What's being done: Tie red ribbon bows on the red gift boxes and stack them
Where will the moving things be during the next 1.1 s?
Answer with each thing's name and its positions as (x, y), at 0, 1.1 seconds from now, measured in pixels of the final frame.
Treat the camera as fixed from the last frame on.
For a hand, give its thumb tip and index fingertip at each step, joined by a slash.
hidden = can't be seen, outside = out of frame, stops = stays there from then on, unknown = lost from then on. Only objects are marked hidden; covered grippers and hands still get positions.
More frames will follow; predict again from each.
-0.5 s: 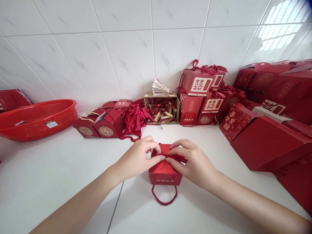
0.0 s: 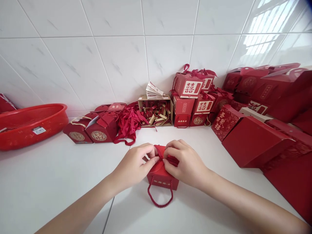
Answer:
red gift box with cord handle: (163, 171) (177, 159)
red satin ribbon: (162, 158) (168, 148)
left hand: (158, 157)/(154, 163) (163, 139)/(159, 145)
right hand: (168, 160)/(167, 162) (183, 175)/(174, 148)

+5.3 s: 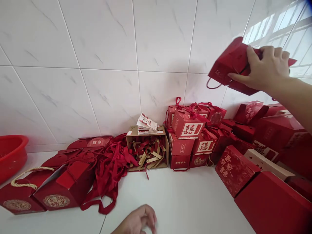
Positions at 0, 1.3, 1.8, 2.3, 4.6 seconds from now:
red gift box with gold emblem: (271, 68) (188, 213) stops
red gift box with open rounded flaps: (231, 65) (148, 209) (148, 209) (148, 209) outside
red gift box with white double-happiness label: hidden (281, 133) (282, 107) (285, 70) outside
left hand: outside/(148, 220) (126, 187)/(130, 182) (129, 189)/(134, 185) (132, 190)/(136, 186) outside
right hand: (229, 73)/(250, 50) (259, 115)/(276, 101) unknown

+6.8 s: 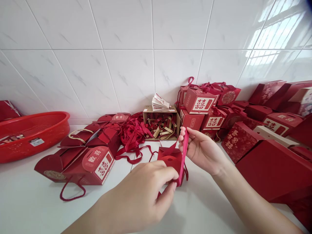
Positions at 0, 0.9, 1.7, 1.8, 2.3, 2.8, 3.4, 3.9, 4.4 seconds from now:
red gift box with gold emblem: (171, 161) (171, 161) (171, 161) (171, 161) (171, 172) (174, 176) (169, 178) (169, 175) (170, 173)
red satin ribbon: (184, 156) (192, 174) (210, 177) (210, 175) (204, 184) (204, 181) (199, 177) (191, 174) (191, 164)
left hand: (173, 184)/(170, 194) (161, 219)/(156, 230) (166, 223)/(174, 226) (161, 169)/(166, 172) (159, 164)/(169, 162) (175, 170)/(177, 167) (172, 158)/(174, 162) (170, 164)/(168, 157) (161, 150)/(164, 148)
right hand: (186, 130)/(183, 129) (215, 117)/(215, 113) (211, 119)/(214, 118) (211, 119)/(210, 123) (189, 164)/(206, 174) (188, 168)/(202, 169) (179, 157)/(187, 159) (186, 147)/(185, 147) (250, 124)/(233, 138)

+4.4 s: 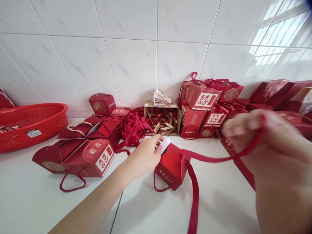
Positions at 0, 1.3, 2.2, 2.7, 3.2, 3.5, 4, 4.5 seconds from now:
red gift box with gold emblem: (172, 166) (177, 174) (175, 173) (177, 175) (177, 174) (177, 177) stops
red satin ribbon: (195, 157) (179, 160) (176, 163) (177, 164) (177, 163) (177, 163) (177, 160) (179, 164)
left hand: (164, 144)/(166, 142) (140, 143)/(138, 144) (159, 161)/(150, 170) (158, 163)/(149, 171) (149, 181)/(154, 173) (150, 149)/(153, 152) (144, 144)/(141, 145) (138, 129)/(136, 129)
right hand: (259, 117)/(240, 131) (196, 149)/(208, 159) (195, 161)/(206, 159) (193, 160)/(202, 161) (195, 181)/(185, 166) (201, 155)/(194, 143) (210, 147)/(209, 147) (228, 136)/(224, 134)

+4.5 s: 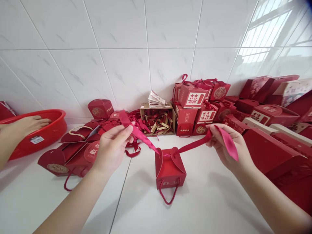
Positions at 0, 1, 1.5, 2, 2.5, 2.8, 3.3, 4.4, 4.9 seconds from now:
red gift box with gold emblem: (170, 169) (170, 169) (170, 169) (170, 169) (170, 169) (170, 169) (169, 169) (176, 172) (178, 173)
red satin ribbon: (168, 155) (172, 157) (172, 159) (166, 140) (171, 145) (168, 159) (169, 160) (175, 160) (178, 165)
left hand: (131, 127)/(130, 128) (156, 100)/(158, 108) (178, 125)/(173, 133) (161, 128)/(163, 124) (144, 136)/(148, 134) (115, 162)/(123, 163) (163, 161)/(156, 157) (170, 158)/(176, 164) (167, 170)/(183, 162)
right hand: (210, 128)/(207, 127) (194, 107)/(187, 112) (174, 129)/(173, 138) (180, 142)/(167, 144) (194, 139)/(196, 149) (217, 160)/(218, 166) (177, 160)/(184, 161) (175, 162)/(180, 168) (181, 172)/(181, 175)

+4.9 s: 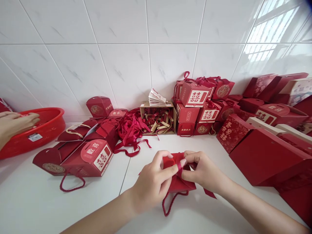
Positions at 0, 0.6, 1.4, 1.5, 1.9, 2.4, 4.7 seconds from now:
red gift box with gold emblem: (178, 175) (179, 195) (177, 189) (176, 186) (175, 183) (173, 175) (256, 82)
red satin ribbon: (179, 166) (179, 177) (174, 177) (173, 175) (173, 173) (171, 165) (274, 66)
left hand: (167, 171)/(184, 164) (172, 178)/(178, 184) (169, 177)/(157, 185) (166, 174)/(156, 185) (164, 170)/(153, 181) (162, 161)/(151, 172) (174, 192)/(178, 165)
right hand: (182, 174)/(182, 178) (183, 186)/(181, 186) (193, 171)/(197, 174) (195, 172)/(200, 175) (194, 169)/(198, 173) (193, 166)/(198, 169) (232, 90)/(278, 78)

